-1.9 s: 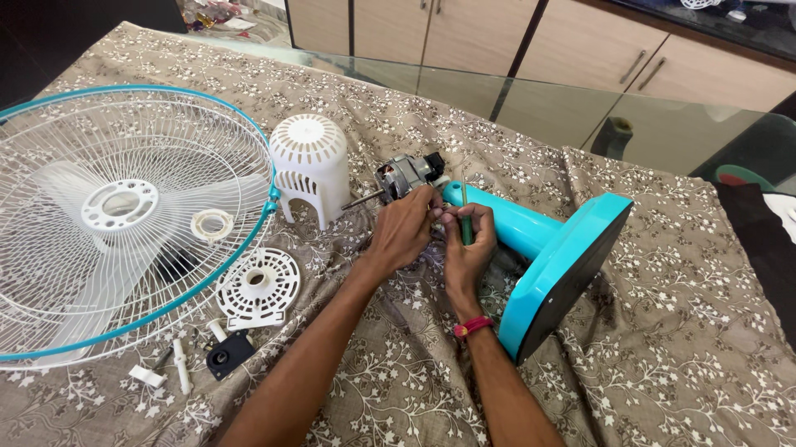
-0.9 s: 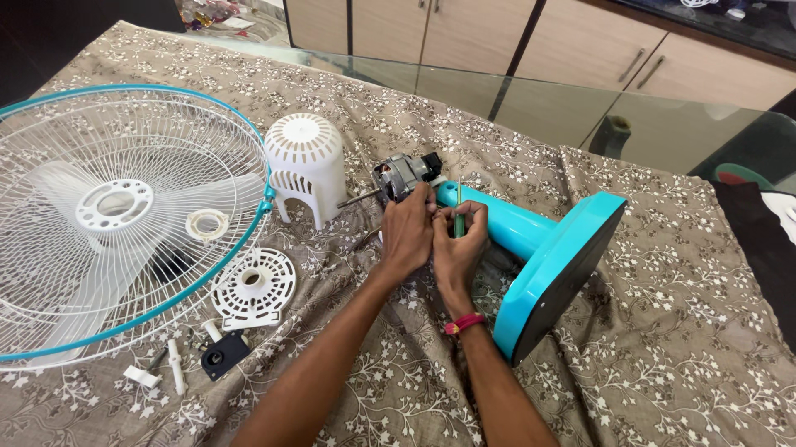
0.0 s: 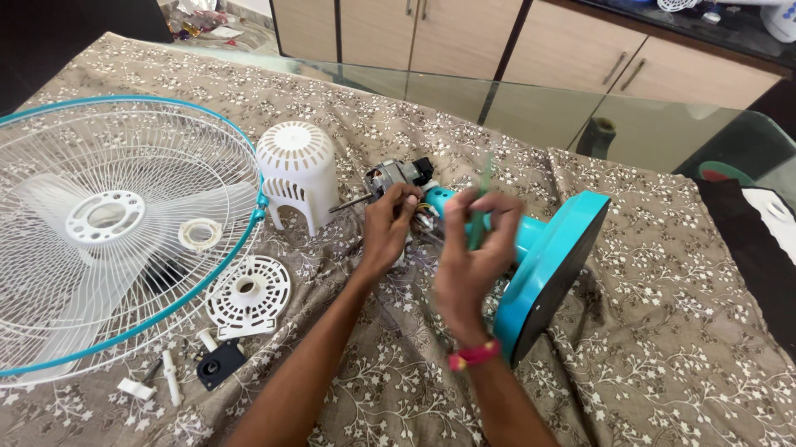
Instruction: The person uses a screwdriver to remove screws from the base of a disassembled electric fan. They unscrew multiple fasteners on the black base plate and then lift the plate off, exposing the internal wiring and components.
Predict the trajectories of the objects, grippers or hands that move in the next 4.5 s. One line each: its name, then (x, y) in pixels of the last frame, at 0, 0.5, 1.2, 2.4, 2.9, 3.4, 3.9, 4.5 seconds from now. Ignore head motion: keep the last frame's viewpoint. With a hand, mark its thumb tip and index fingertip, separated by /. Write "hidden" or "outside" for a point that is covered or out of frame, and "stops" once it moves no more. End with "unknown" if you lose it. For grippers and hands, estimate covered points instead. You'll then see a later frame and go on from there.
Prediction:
green screwdriver: (479, 214) (647, 201) (594, 276) (496, 360) (499, 358) (496, 362) (499, 355) (490, 344)
turquoise fan stand with black base plate: (537, 266) (537, 266) (509, 270) (492, 287) stops
left hand: (413, 196)/(418, 193) (456, 267)/(449, 259) (459, 320)/(450, 282) (436, 325)/(432, 300) (444, 329)/(430, 286) (447, 332)/(430, 288) stops
right hand: (451, 200)/(477, 203) (630, 206)/(644, 210) (572, 272)/(578, 268) (489, 358)/(502, 352) (495, 351)/(505, 349) (482, 357)/(498, 351) (493, 350)/(516, 340) (497, 355)/(505, 351)

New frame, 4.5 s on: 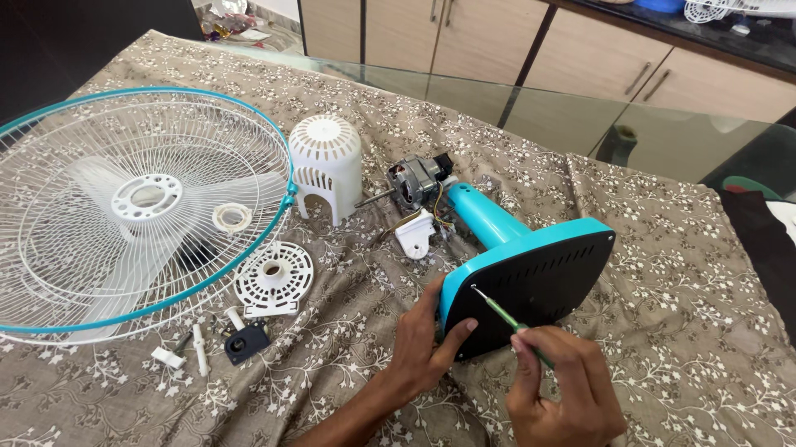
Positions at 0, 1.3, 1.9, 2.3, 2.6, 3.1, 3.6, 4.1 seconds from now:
right hand: (520, 337)/(528, 333) (513, 335)/(527, 330) (513, 336)/(526, 330) (521, 337)/(523, 351) (512, 340)/(530, 333) (519, 331)/(521, 330) (507, 346)/(515, 323) (515, 338)/(528, 330)

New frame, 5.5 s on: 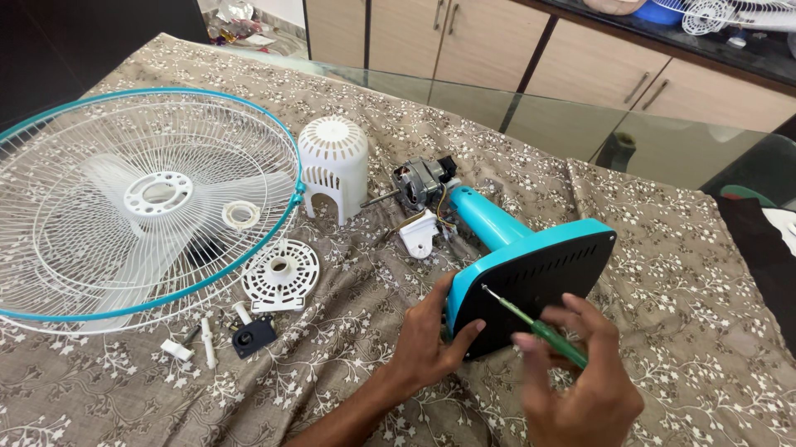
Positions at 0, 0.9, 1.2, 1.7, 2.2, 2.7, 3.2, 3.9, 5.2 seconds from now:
green screwdriver: (537, 328) (540, 328) (540, 328) (538, 330) (537, 330) (551, 323) (525, 322) (518, 331) (452, 361)
left hand: (483, 323)/(463, 272) (484, 323)/(464, 273) (485, 324)/(466, 273) (486, 324)/(467, 272) (486, 325)/(467, 275) (486, 327)/(467, 271) (484, 330)/(468, 272) (484, 331)/(469, 272) (297, 277)/(299, 273)
right hand: (524, 325)/(567, 298) (546, 331)/(560, 313) (540, 330)/(553, 326) (549, 323)/(561, 324) (527, 335)/(546, 317) (508, 319)/(527, 301) (492, 296)/(503, 286) (493, 298)/(501, 289) (405, 350)/(410, 337)

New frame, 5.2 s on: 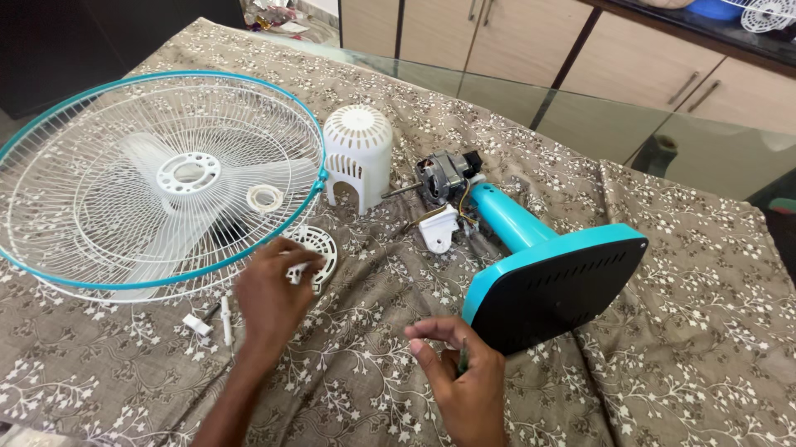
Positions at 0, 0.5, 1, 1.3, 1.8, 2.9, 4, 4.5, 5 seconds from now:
green screwdriver: (464, 358) (478, 362) (559, 351) (600, 324) (518, 378) (510, 391) (503, 382) (516, 386) (512, 383)
left hand: (313, 264)/(316, 260) (282, 289)/(285, 283) (332, 279)/(337, 275) (458, 333)/(433, 280) (480, 346)/(468, 315) (484, 336)/(470, 313) stops
right hand: (417, 344)/(423, 331) (436, 341)/(438, 339) (522, 324)/(526, 319) (578, 335)/(587, 309) (534, 387)/(519, 370) (508, 387)/(507, 376) (506, 381)/(509, 382) (507, 382)/(511, 375) (511, 382)/(516, 379)

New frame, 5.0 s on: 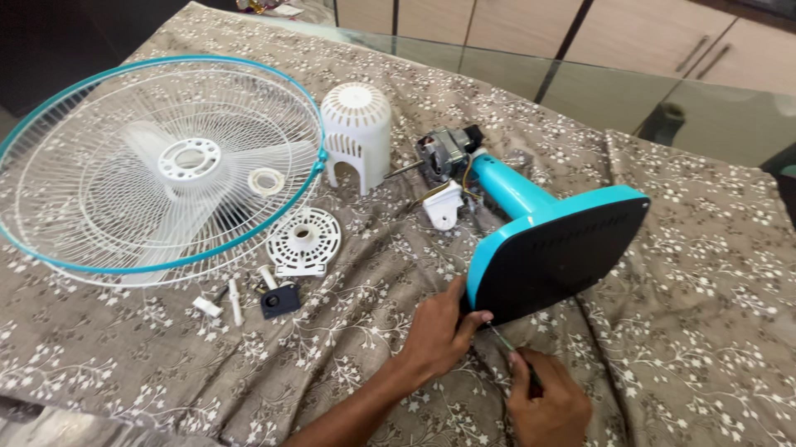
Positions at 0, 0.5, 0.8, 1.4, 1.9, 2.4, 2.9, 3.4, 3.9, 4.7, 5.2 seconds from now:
green screwdriver: (517, 356) (510, 350) (515, 356) (502, 362) (501, 353) stops
left hand: (492, 313)/(470, 292) (489, 310)/(469, 287) (490, 312)/(469, 289) (495, 308)/(484, 284) (475, 288)/(465, 268) (476, 294)/(461, 271) (473, 294)/(460, 267) (465, 316)/(464, 267) (470, 316)/(465, 271) stops
right hand: (516, 355)/(521, 352) (527, 347)/(518, 338) (519, 355)/(519, 348) (490, 360)/(500, 351) (499, 359)/(508, 345) (500, 351)/(509, 339) (505, 355)/(510, 340) (504, 354)/(504, 341) (499, 361)/(499, 338) (508, 354)/(515, 350) (507, 353)/(510, 345)

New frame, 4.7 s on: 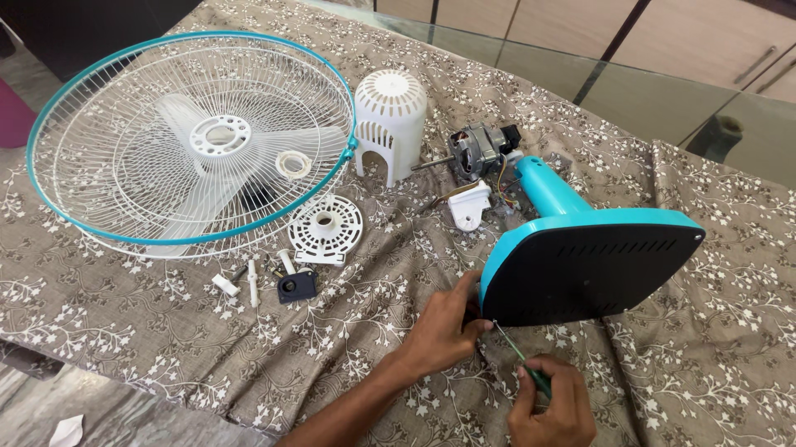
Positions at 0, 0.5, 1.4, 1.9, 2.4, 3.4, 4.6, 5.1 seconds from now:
green screwdriver: (525, 364) (520, 363) (526, 361) (529, 365) (536, 375) (460, 350) (478, 367) (486, 368)
turquoise fan stand with black base plate: (582, 255) (583, 256) (587, 252) (588, 256) (587, 257) (528, 280) (542, 278) (543, 275)
left hand: (489, 327)/(486, 277) (490, 332)/(491, 280) (493, 330)/(494, 282) (495, 330)/(495, 287) (495, 333)/(494, 288) (403, 333)/(406, 284) (426, 339)/(430, 289) (437, 342)/(436, 289)
right hand: (526, 369)/(533, 365) (524, 367)/(528, 359) (529, 371)/(533, 359) (528, 372)/(533, 360) (526, 374)/(538, 361) (471, 353)/(466, 329) (488, 369)/(482, 355) (489, 373)/(490, 347)

